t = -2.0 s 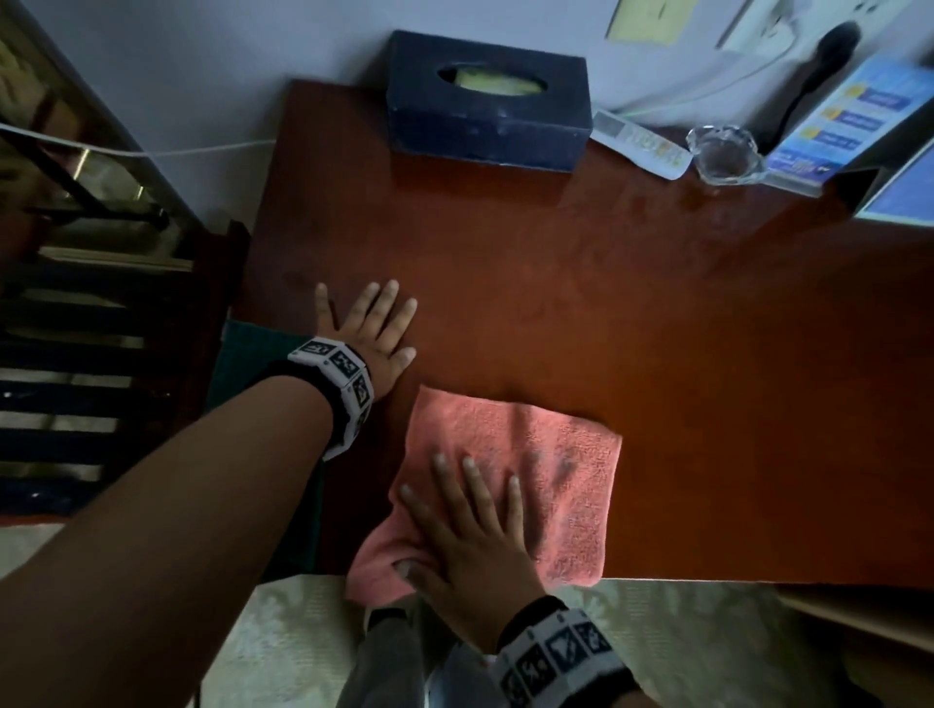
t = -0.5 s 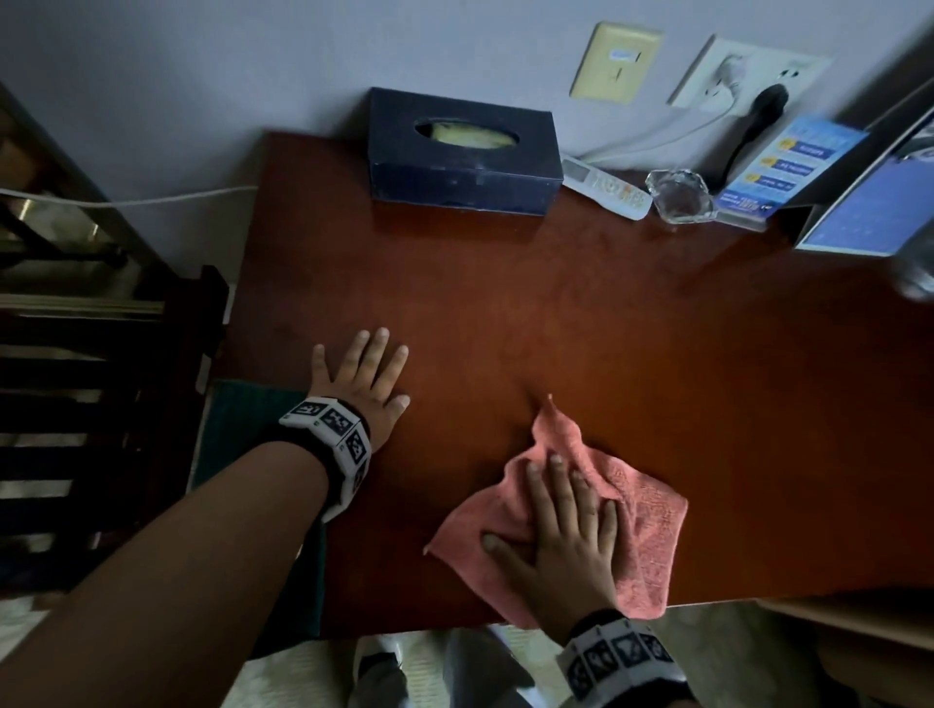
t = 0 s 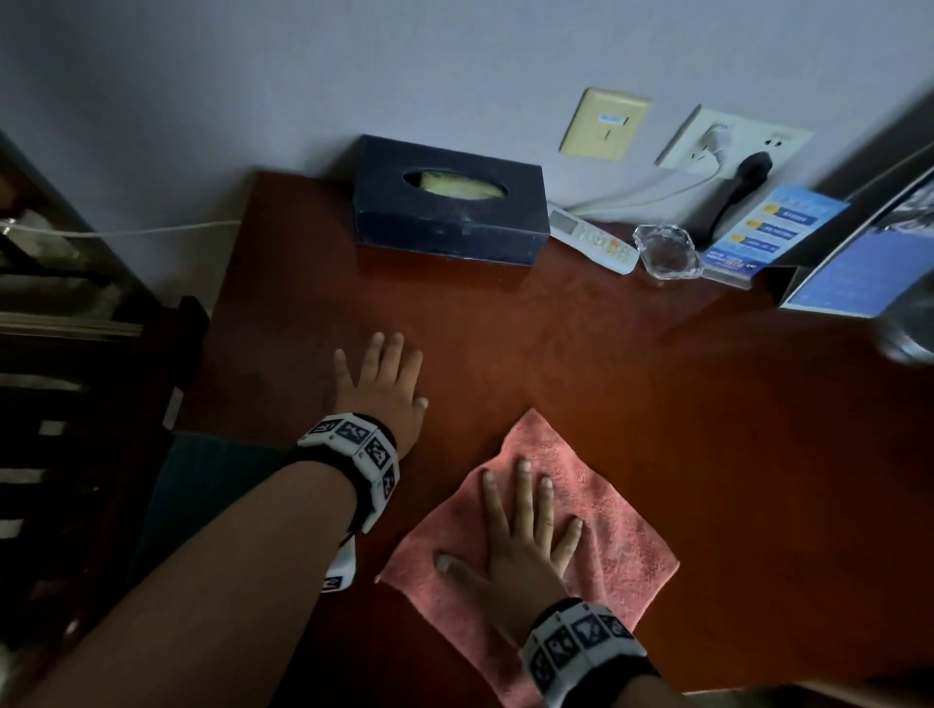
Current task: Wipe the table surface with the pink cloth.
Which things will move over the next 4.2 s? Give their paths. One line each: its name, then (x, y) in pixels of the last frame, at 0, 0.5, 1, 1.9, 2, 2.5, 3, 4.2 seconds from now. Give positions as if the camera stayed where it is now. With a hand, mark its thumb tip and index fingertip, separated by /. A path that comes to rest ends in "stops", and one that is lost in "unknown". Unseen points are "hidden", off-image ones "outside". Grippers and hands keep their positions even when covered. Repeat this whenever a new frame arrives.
pink cloth: (528, 552) (525, 409) (539, 336) (559, 327) (572, 319) (578, 351) (550, 445) (558, 585)
left hand: (424, 392)/(416, 344) (440, 380)/(426, 340) (448, 393)/(424, 342) (449, 395)/(426, 342) (449, 396)/(426, 343) (450, 396)/(427, 345) (448, 395)/(425, 344) (459, 422)/(450, 367)
right hand: (441, 556)/(488, 470) (452, 390)/(468, 344) (481, 322)/(502, 282) (501, 340)/(515, 286) (514, 323)/(532, 273) (504, 369)/(528, 307) (474, 488)/(486, 406) (487, 646)/(481, 568)

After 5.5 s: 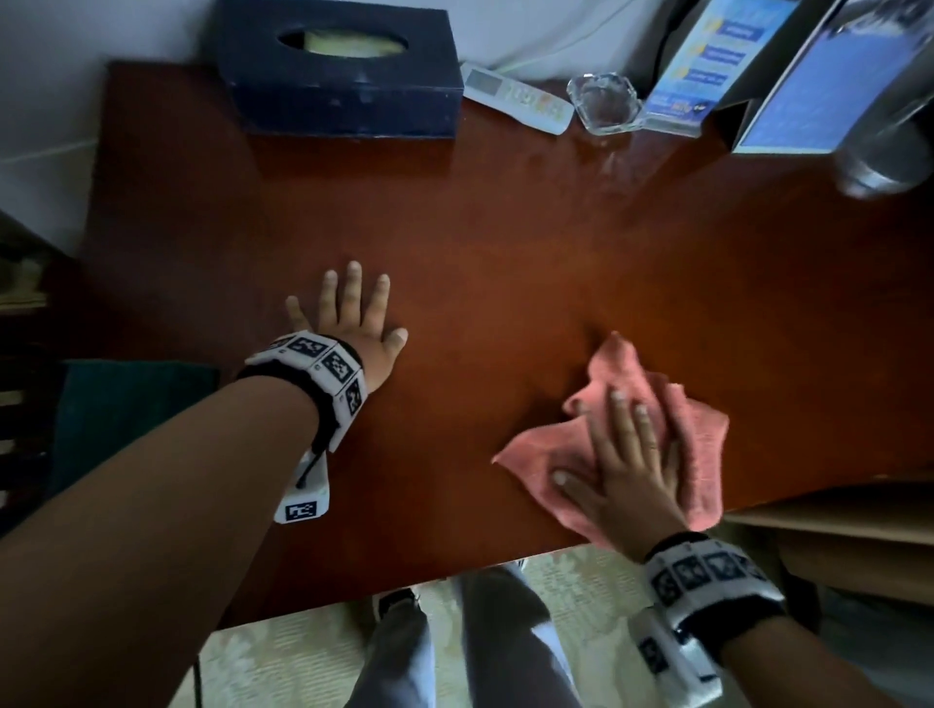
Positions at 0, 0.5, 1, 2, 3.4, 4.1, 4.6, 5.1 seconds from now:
pink cloth: (625, 450) (495, 491) (615, 451) (556, 266) (569, 232) (650, 201) (636, 237) (621, 373)
left hand: (403, 322)/(380, 277) (405, 324)/(382, 275) (406, 301)/(386, 266) (459, 258)/(434, 213) (463, 256)/(439, 214) (458, 261)/(436, 212) (465, 255)/(438, 209) (513, 281)/(491, 229)
right hand: (555, 475)/(593, 399) (394, 555)/(417, 460) (546, 462)/(557, 398) (482, 251)/(486, 207) (493, 242)/(504, 194) (591, 195)/(608, 154) (560, 242)/(581, 193) (538, 431)/(546, 332)

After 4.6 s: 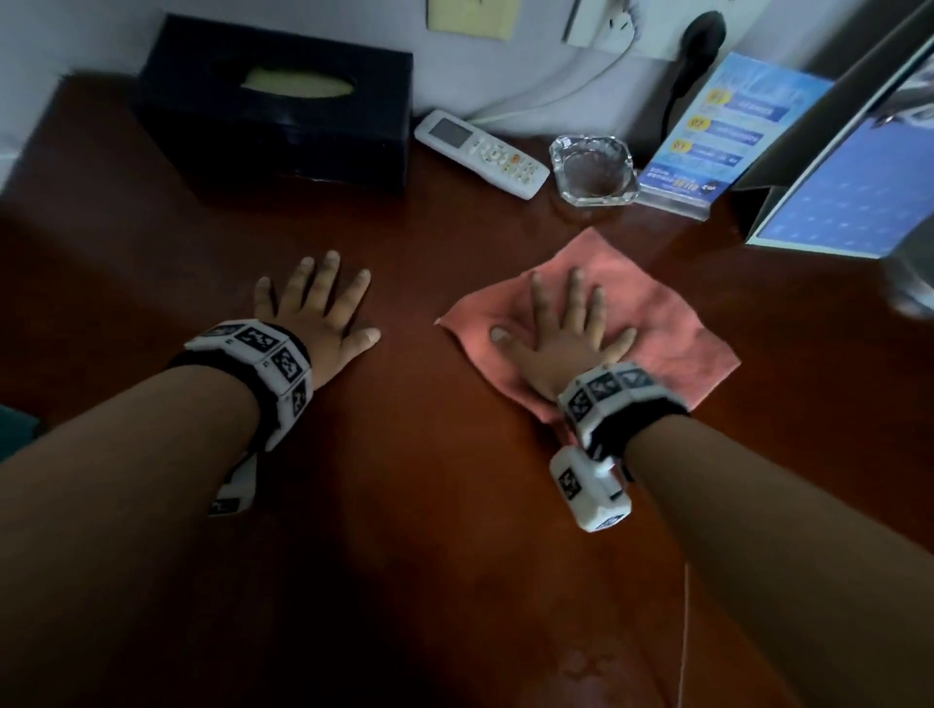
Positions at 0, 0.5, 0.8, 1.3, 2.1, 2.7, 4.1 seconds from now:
pink cloth: (590, 333) (514, 510) (507, 587) (556, 481) (592, 630) (622, 598) (635, 376)
left hand: (378, 325)/(362, 268) (416, 367)/(404, 303) (447, 421)/(435, 357) (442, 422)/(433, 360) (444, 422)/(436, 363) (450, 408)/(436, 353) (517, 363)/(506, 312)
right hand: (494, 325)/(536, 271) (393, 564)/(435, 439) (393, 662)/(431, 522) (453, 505)/(502, 402) outside/(516, 589) (498, 621)/(545, 510) (539, 315)/(587, 280)

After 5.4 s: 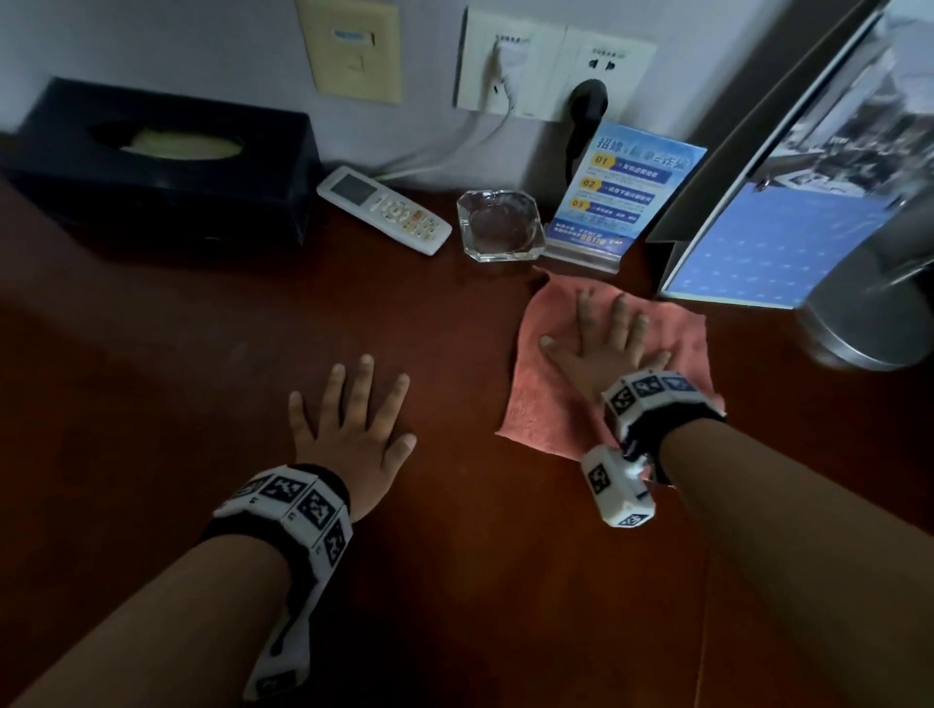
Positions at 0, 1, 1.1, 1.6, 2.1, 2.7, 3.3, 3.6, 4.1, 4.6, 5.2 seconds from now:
pink cloth: (607, 368) (589, 355) (590, 373) (558, 554) (497, 471) (510, 500) outside (613, 582) outside outside outside
left hand: (411, 430)/(399, 374) (410, 432)/(400, 374) (410, 431)/(399, 373) (414, 431)/(403, 374) (382, 444)/(374, 389) (402, 426)/(402, 371) (463, 547)/(446, 473) (462, 544)/(444, 472) (462, 544)/(447, 473) (467, 527)/(445, 466) (536, 450)/(519, 389)
right hand: (540, 337)/(582, 291) (532, 334)/(556, 283) (527, 351)/(554, 294) (467, 572)/(507, 471) (412, 469)/(439, 387) (414, 532)/(441, 435) outside/(512, 643) (533, 546)/(567, 471) outside/(470, 636) outside/(595, 696) (579, 702)/(612, 590)

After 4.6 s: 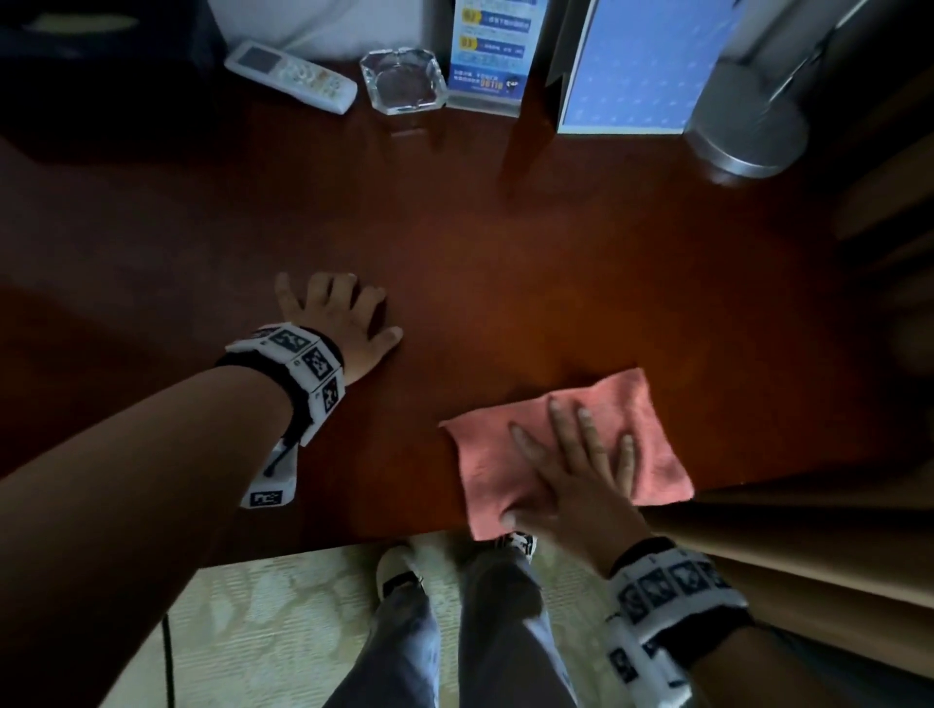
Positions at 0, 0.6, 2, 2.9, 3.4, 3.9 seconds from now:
pink cloth: (566, 453) (576, 431) (568, 225) (621, 203) (537, 213) (589, 219)
left hand: (399, 325)/(378, 288) (454, 265)/(436, 220) (469, 276)/(438, 225) stops
right hand: (502, 522)/(511, 425) (497, 428)/(522, 353) (524, 180)/(561, 156) (553, 187)/(572, 152) (473, 218)/(469, 177) (521, 213)/(532, 182)

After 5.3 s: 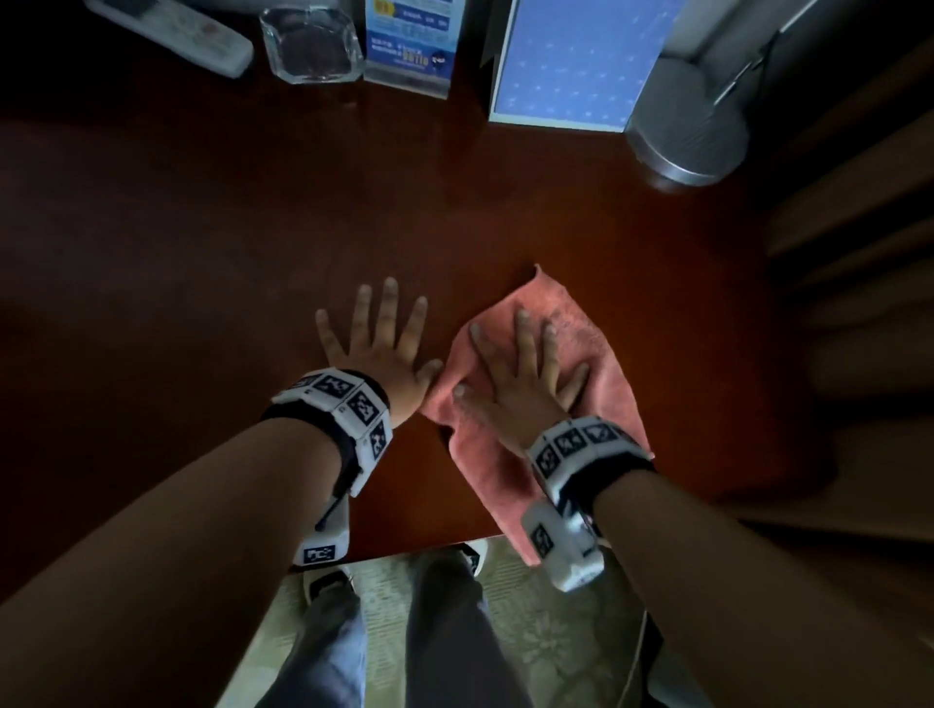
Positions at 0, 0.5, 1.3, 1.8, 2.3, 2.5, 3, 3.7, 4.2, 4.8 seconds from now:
pink cloth: (537, 401) (538, 290) (600, 467) (595, 431) (577, 354) (581, 325) (571, 256) (551, 235) (608, 237) (597, 309)
left hand: (439, 354)/(420, 293) (439, 357)/(417, 295) (441, 358)/(417, 296) (441, 353)/(419, 293) (451, 294)/(437, 259) (485, 274)/(472, 224) (490, 285)/(472, 228) stops
right hand: (454, 387)/(473, 325) (462, 268)/(481, 215) (535, 514)/(542, 442) (515, 428)/(540, 365) (499, 312)/(527, 261) (495, 281)/(523, 232) (490, 212)/(513, 168) (504, 219)/(495, 172) (548, 227)/(580, 173) (533, 299)/(558, 233)

